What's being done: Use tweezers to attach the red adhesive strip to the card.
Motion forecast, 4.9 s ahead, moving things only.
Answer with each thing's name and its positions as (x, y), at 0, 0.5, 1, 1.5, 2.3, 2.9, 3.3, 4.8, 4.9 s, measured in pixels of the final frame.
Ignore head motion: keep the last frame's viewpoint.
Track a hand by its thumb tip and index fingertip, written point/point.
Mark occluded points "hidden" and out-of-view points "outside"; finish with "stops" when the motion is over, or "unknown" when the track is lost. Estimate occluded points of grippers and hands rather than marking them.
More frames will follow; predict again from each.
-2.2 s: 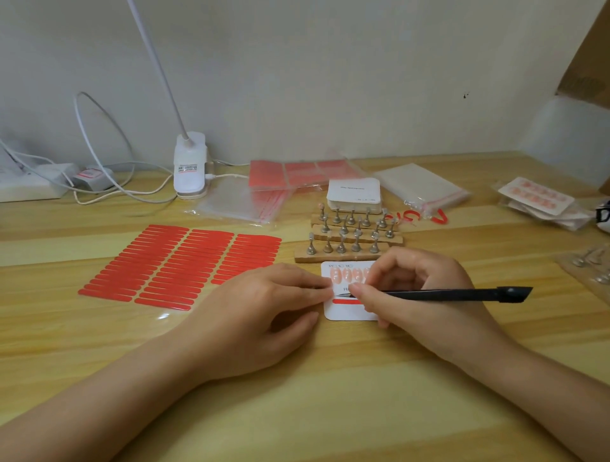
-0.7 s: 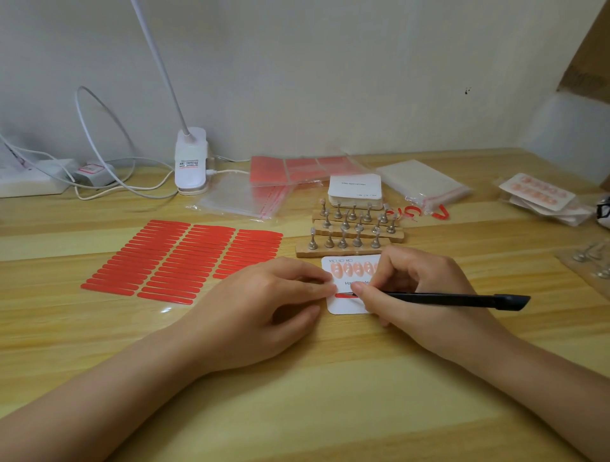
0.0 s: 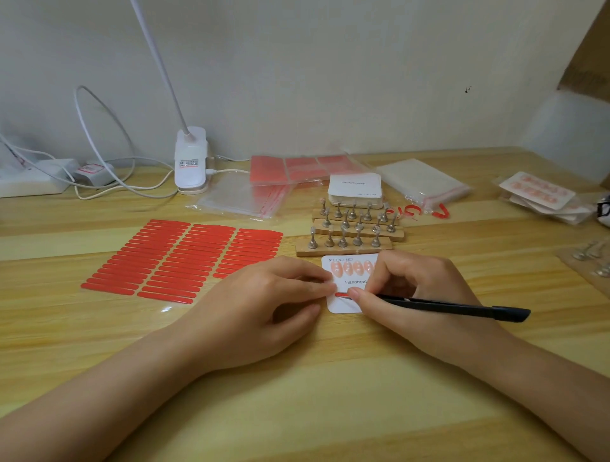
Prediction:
black tweezers: (438, 306) (441, 303) (440, 311) (439, 311) (442, 309) (441, 315) (441, 321) (442, 315) (444, 312)
right hand: (347, 295)/(373, 304) (348, 287)/(375, 297) (347, 294)/(374, 302) (346, 295)/(372, 302) (350, 290)/(378, 300) (345, 296)/(373, 303) (348, 296)/(375, 304) (351, 292)/(377, 300) (351, 283)/(379, 295)

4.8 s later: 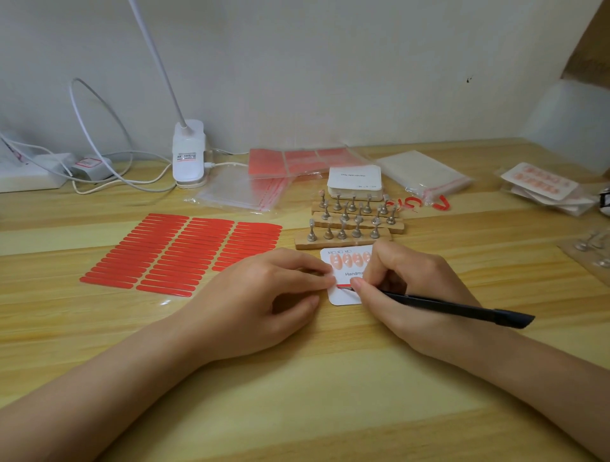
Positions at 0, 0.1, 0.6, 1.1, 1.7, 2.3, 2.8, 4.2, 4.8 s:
white nail display card: (354, 275) (353, 275) (354, 275) (354, 275) (353, 275) (355, 275) (355, 275) (355, 277) (362, 252)
black tweezers: (442, 306) (444, 303) (442, 305) (441, 317) (447, 309) (435, 326) (437, 327) (415, 286) (459, 266)
red adhesive backing strip: (348, 287) (349, 287) (346, 287) (345, 286) (347, 286) (351, 287) (346, 287) (358, 288) (364, 269)
left hand: (316, 296)/(340, 281) (316, 294)/(340, 279) (321, 295)/(338, 281) (321, 293)/(339, 280) (318, 293)/(339, 281) (315, 296)/(339, 280) (316, 295)/(340, 279) (324, 299)/(335, 292) (341, 265)/(311, 234)
right hand: (351, 283)/(376, 291) (350, 275)/(378, 287) (346, 288)/(374, 292) (346, 288)/(373, 295) (352, 283)/(376, 291) (346, 294)/(370, 301) (347, 291)/(372, 297) (366, 262)/(383, 248) (381, 233)/(413, 221)

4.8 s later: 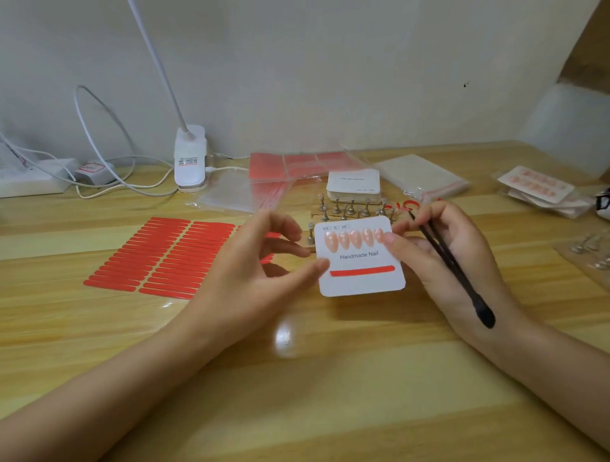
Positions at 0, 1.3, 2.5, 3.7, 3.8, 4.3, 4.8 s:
white nail display card: (359, 255) (349, 245) (354, 250) (357, 248) (356, 248) (346, 239) (343, 236)
black tweezers: (455, 269) (419, 305) (391, 316) (395, 315) (396, 315) (429, 297) (484, 254)
red adhesive backing strip: (362, 271) (351, 263) (347, 271) (346, 267) (345, 266) (364, 252) (431, 214)
left hand: (339, 268)/(309, 237) (319, 271)/(344, 257) (339, 282)/(360, 260) (326, 275)/(347, 258) (325, 274)/(344, 257) (319, 266)/(339, 243) (316, 264)/(337, 238)
right hand: (378, 236)/(409, 225) (358, 249)/(382, 237) (336, 270)/(355, 269) (347, 268)/(361, 266) (349, 269)/(361, 264) (376, 252)/(397, 251) (434, 206)/(458, 206)

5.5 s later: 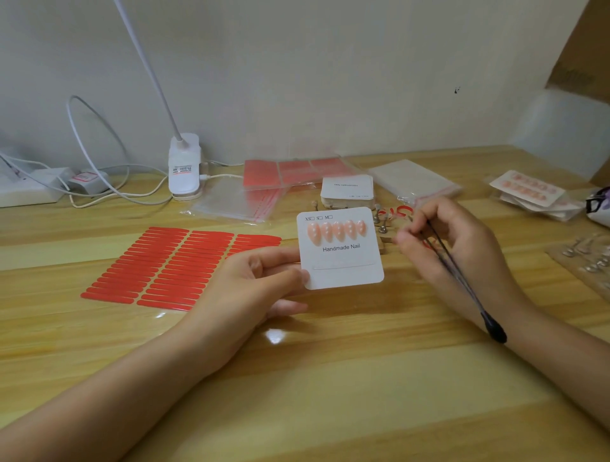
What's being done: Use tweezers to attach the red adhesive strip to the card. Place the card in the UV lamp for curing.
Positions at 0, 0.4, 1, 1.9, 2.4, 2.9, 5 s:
white nail display card: (340, 248) (347, 250) (343, 291) stops
black tweezers: (460, 278) (454, 290) (427, 312) (423, 279) (432, 284) stops
left hand: (308, 276)/(327, 258) (311, 276)/(322, 237) (299, 304)/(314, 307) (291, 310)/(315, 306) (290, 291)/(314, 283) (149, 247)/(170, 240) outside
right hand: (393, 234)/(409, 235) (374, 257)/(400, 251) (364, 281)/(378, 281) (418, 240)/(386, 217) (419, 225)/(388, 206) (275, 345)/(280, 316) outside

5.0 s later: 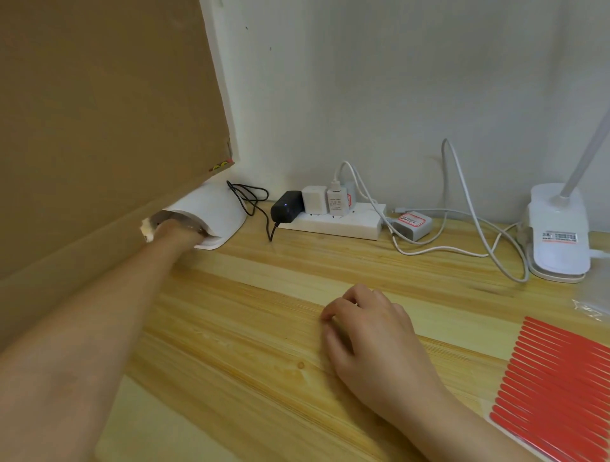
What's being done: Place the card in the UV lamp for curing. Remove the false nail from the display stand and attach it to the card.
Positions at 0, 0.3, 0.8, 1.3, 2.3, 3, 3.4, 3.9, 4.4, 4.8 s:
wooden stand with pink nails: hidden (190, 243) (215, 277) (422, 286) hidden hidden hidden hidden hidden hidden
left hand: (188, 248)/(174, 230) (196, 253)/(189, 253) (207, 294)/(200, 297) (360, 297)/(355, 280) unknown
right hand: (322, 312)/(310, 304) (322, 312)/(313, 307) (329, 311)/(317, 305) (433, 262)/(419, 224) unknown

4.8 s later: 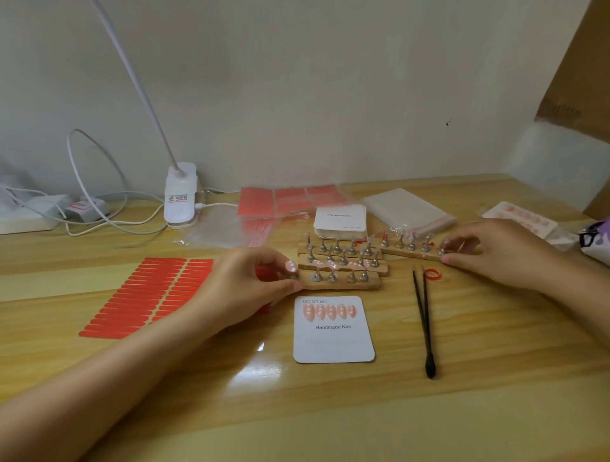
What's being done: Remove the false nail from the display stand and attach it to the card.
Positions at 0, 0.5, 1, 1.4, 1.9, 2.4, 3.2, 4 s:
wooden stand with pink nails: (335, 282) (339, 284) (322, 285) (335, 285) (344, 283) (360, 281) (363, 281) (347, 284)
wooden stand with bare metal pegs: (416, 251) (402, 256) (402, 256) (402, 256) hidden hidden hidden hidden
pink false nail: (365, 263) (370, 264) (368, 265) (366, 266) (364, 265) (366, 265) (374, 248) (351, 233)
left hand: (303, 282)/(298, 274) (311, 278)/(306, 277) (308, 277)/(301, 279) (305, 280)/(302, 268) (352, 282)/(349, 241) (365, 265)/(371, 240) (372, 273)/(369, 246) (347, 308)/(349, 301)
right hand: (434, 257)/(433, 249) (410, 228)/(399, 204) (304, 269)/(295, 254) (360, 280)/(343, 249) (360, 273)/(351, 256) (362, 266)/(353, 268) (365, 247)/(367, 261) (346, 228)/(345, 236)

